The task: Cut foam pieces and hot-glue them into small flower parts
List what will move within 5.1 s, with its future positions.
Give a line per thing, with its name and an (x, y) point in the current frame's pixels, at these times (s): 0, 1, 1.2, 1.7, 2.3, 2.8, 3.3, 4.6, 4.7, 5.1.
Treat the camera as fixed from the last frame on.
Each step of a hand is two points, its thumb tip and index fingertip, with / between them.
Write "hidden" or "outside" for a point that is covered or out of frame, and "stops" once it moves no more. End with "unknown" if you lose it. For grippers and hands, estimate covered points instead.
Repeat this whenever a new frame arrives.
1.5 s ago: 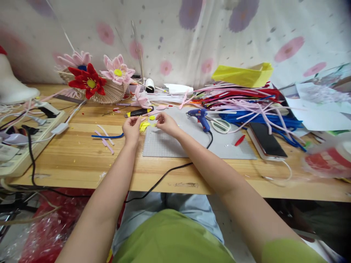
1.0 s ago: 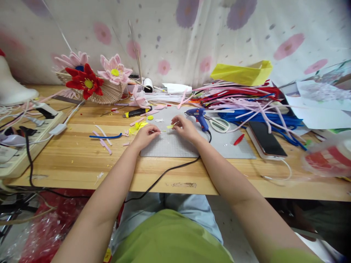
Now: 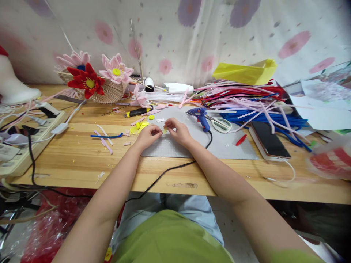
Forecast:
small yellow foam strip: (165, 131) (164, 131) (164, 132) (161, 126) (165, 130) (167, 124) (165, 128) stops
left hand: (162, 133)/(161, 134) (162, 132)/(162, 132) (162, 133)/(162, 133) (160, 127)/(159, 128) (163, 130)/(162, 133) (152, 119)/(152, 122) (164, 126)/(162, 129) stops
right hand: (167, 129)/(165, 125) (167, 129)/(167, 124) (166, 128)/(166, 123) (164, 128)/(167, 118) (163, 129)/(165, 122) (168, 121)/(171, 117) (164, 125)/(168, 120) (164, 129)/(167, 120) (163, 128)/(167, 120) (166, 120)/(168, 120)

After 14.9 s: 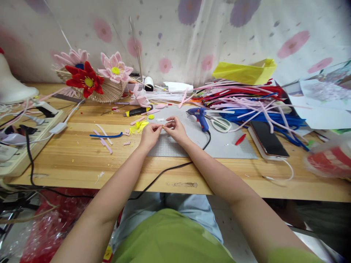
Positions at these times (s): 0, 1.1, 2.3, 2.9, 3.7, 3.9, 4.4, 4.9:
blue hot glue gun: (200, 115) (200, 115) (199, 115) (186, 116) (175, 124) (175, 124) (194, 111) (195, 115)
small yellow foam strip: (163, 126) (162, 128) (157, 124) stops
left hand: (161, 127)/(163, 126) (162, 124)/(162, 128) (156, 124)/(156, 126) stops
right hand: (163, 128)/(167, 121) (162, 129)/(168, 121) (197, 121)/(198, 118) (180, 121)/(182, 125) (171, 130)/(172, 129) (171, 130)/(171, 128) (186, 115)/(187, 121) (189, 126)/(197, 123)

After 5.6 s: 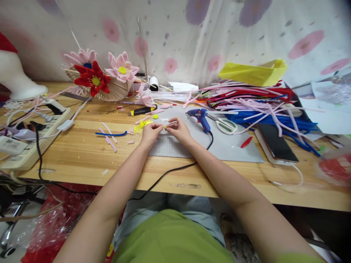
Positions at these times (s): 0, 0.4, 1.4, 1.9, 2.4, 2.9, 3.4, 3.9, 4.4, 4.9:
right hand: (166, 129)/(169, 122) (165, 130)/(168, 122) (165, 129)/(170, 122) (163, 131)/(168, 122) (165, 129)/(167, 124) (162, 135)/(163, 122) (167, 128)/(165, 122) (173, 130)/(168, 124) (176, 127)/(173, 123) (194, 117)/(189, 116)

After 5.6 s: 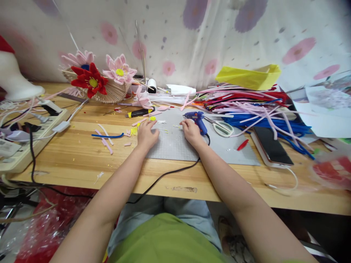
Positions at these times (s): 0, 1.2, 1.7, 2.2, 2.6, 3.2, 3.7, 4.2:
left hand: (157, 130)/(158, 122) (148, 128)/(146, 116) (115, 116)/(108, 113) (123, 116)/(124, 113) (161, 133)/(167, 119) (164, 135)/(172, 122) (166, 134)/(172, 123) (165, 135)/(169, 121)
right hand: (183, 123)/(179, 125) (164, 138)/(159, 129) (173, 132)/(168, 125) (179, 125)/(174, 124) (180, 123)/(180, 122) (183, 121)/(184, 123) (171, 135)/(174, 134) (176, 122)/(175, 123)

